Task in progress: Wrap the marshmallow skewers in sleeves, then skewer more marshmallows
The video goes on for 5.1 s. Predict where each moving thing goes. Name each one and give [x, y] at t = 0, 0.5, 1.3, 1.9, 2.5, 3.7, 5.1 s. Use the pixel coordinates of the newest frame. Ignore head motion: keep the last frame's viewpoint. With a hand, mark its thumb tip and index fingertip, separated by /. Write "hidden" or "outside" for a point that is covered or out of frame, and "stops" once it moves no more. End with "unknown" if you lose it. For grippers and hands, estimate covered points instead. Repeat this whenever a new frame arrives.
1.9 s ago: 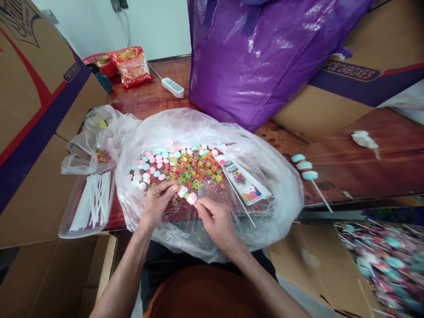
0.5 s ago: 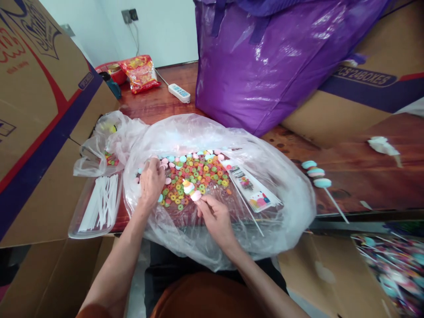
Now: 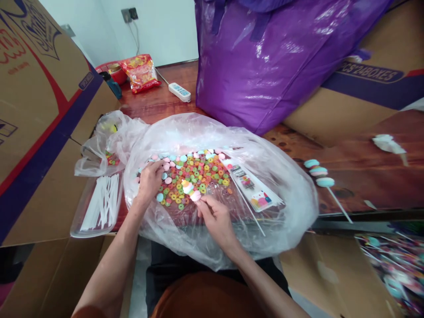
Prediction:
pink marshmallow skewer: [195, 195] [195, 195] [198, 197] [197, 199] [196, 199] [191, 197] [312, 176]
pink marshmallow: hidden hidden [180, 181] [177, 180] [181, 183] [186, 186] [298, 161]
left hand: [162, 167]/[167, 162] [167, 168]/[169, 163] [184, 185]/[182, 175] [180, 184]/[178, 174] [178, 186]/[183, 178] [184, 189]/[187, 184] [183, 190]/[189, 188]
right hand: [198, 201]/[199, 213] [198, 201]/[197, 212] [200, 202]/[198, 211] [201, 205]/[199, 216] [199, 204]/[198, 214] [194, 200]/[191, 210] [196, 197]/[192, 192]

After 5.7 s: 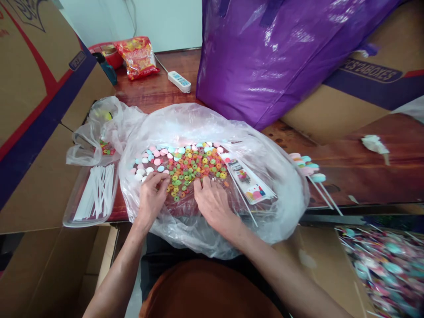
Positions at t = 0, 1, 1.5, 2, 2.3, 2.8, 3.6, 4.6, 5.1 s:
white skewer stick: [242, 199] [242, 199] [242, 199] [242, 199] [242, 199] [242, 199] [242, 199] [242, 199] [238, 188]
left hand: [168, 179]/[172, 178] [172, 174]/[173, 176] [182, 176]/[185, 183] [149, 172]/[151, 174] [142, 175]/[145, 178] [131, 180]/[137, 180] unknown
right hand: [203, 188]/[198, 187] [188, 168]/[185, 167] [193, 175]/[190, 180] [170, 165]/[169, 164] [178, 173]/[179, 175] [173, 166]/[170, 168] [178, 184]/[175, 186] [204, 179]/[196, 170] [241, 197]/[241, 196]

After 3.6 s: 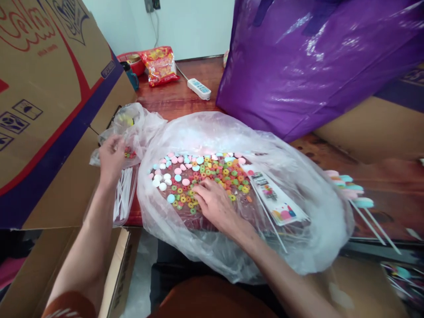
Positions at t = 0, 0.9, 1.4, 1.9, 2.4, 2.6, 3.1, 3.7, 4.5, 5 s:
white skewer stick: [269, 219] [269, 219] [264, 206] [261, 201] [233, 210] [226, 212] [225, 211] [225, 211] [221, 206] [217, 208]
pink marshmallow: hidden hidden hidden hidden hidden hidden hidden [184, 181] [203, 188] [200, 189]
right hand: [197, 194]/[193, 196] [226, 192]/[217, 181] [268, 216]/[267, 215] [264, 211]/[260, 206] [243, 217]/[237, 219] [234, 219]/[228, 221] [233, 218]/[226, 220] [232, 217]/[222, 209] [229, 213]/[216, 207] [225, 215]/[210, 207]

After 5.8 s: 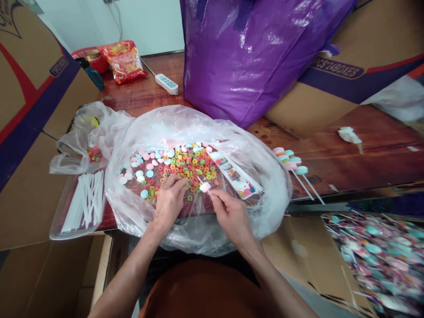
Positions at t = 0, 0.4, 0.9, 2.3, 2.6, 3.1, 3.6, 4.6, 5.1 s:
white skewer stick: [209, 192] [210, 197] [204, 204] [195, 209] [206, 204] [207, 200] [197, 201] [186, 208] [182, 211]
pink marshmallow: [205, 187] [205, 191] [199, 199] [192, 203] [204, 200] [202, 196] [193, 197] [183, 204] [178, 208]
green cereal ring: hidden hidden hidden [186, 201] [198, 195] [198, 191] [187, 193] [177, 199] [185, 198]
blue marshmallow: hidden hidden hidden hidden hidden [151, 173] [151, 174] [165, 187] [171, 197]
left hand: [183, 185]/[190, 180] [181, 191]/[187, 187] [179, 195]/[186, 192] [189, 199]/[186, 198] [200, 197]/[199, 195] [142, 197]/[145, 188] [148, 177]/[155, 171] [166, 190]/[166, 180] [167, 201]/[172, 191]
right hand: [213, 195]/[205, 196] [215, 200]/[207, 201] [209, 207]/[201, 210] [202, 211]/[193, 215] [209, 205]/[204, 213] [209, 200]/[207, 209] [199, 203]/[196, 209] [189, 209]/[187, 217] [185, 212]/[182, 221]

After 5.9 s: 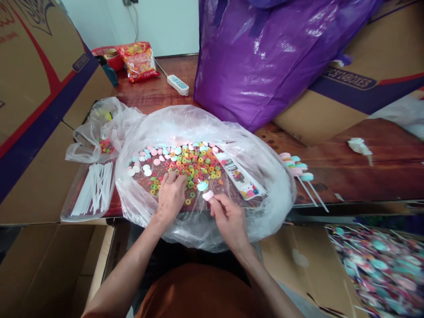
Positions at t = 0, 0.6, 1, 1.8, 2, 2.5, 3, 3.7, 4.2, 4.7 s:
white skewer stick: [211, 199] [211, 201] [197, 200] [193, 205] [193, 202] [194, 198] stops
pink marshmallow: [208, 195] [208, 197] [194, 197] [190, 203] [191, 200] [191, 196] stops
green cereal ring: [205, 191] [205, 192] hidden hidden hidden [188, 192] hidden hidden hidden hidden
blue marshmallow: [202, 186] [202, 188] [187, 189] [185, 198] [186, 197] [185, 188] stops
green cereal ring: hidden hidden [180, 184] [179, 195] [182, 193] [182, 184] stops
white marshmallow: hidden hidden hidden hidden [147, 168] [146, 168] [150, 168] [168, 175] stops
left hand: [182, 181]/[189, 181] [190, 187]/[192, 186] [184, 185]/[177, 184] [183, 194]/[180, 193] [187, 192]/[184, 195] [149, 172]/[148, 172] [152, 169]/[155, 167] [170, 176]/[169, 177] stops
right hand: [213, 199]/[212, 211] [212, 202]/[209, 209] [203, 204]/[195, 204] [198, 208]/[192, 211] [196, 204]/[192, 209] [196, 200]/[194, 208] [196, 199]/[194, 208] [197, 200]/[196, 209] [197, 200]/[194, 207] [197, 199]/[193, 206]

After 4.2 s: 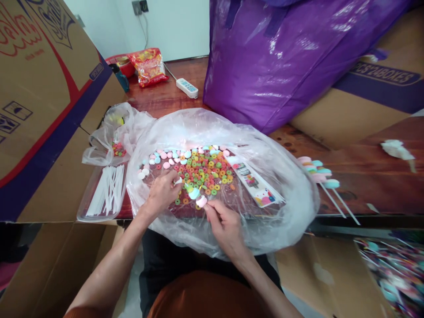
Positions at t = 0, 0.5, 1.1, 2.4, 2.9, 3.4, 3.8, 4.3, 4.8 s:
white skewer stick: [204, 205] [204, 204] [202, 205] [202, 205] [198, 201] [332, 189] [333, 183] stops
pink marshmallow: [201, 201] [201, 201] [199, 202] [200, 202] [196, 198] [324, 186] [323, 176] stops
blue marshmallow: [194, 193] [194, 194] [191, 195] [192, 194] [193, 193] [317, 177] hidden hidden hidden
white marshmallow: [178, 181] [180, 180] [177, 181] [186, 184] [191, 188] [319, 166] hidden hidden hidden
white skewer stick: hidden hidden hidden hidden hidden hidden hidden [252, 169] [257, 176]
left hand: [178, 183]/[178, 183] [181, 183]/[179, 182] [180, 184]/[178, 178] [184, 187]/[186, 183] [189, 191]/[189, 186] [184, 186]/[183, 180] [174, 189]/[175, 184] [162, 164]/[166, 159] [166, 163]/[167, 159]
right hand: [208, 206]/[204, 213] [207, 205]/[204, 212] [206, 205]/[201, 212] [205, 205]/[202, 214] [202, 200]/[196, 207] [324, 197]/[309, 202] [328, 186]/[323, 181] [263, 180]/[259, 182] [266, 184]/[263, 186]

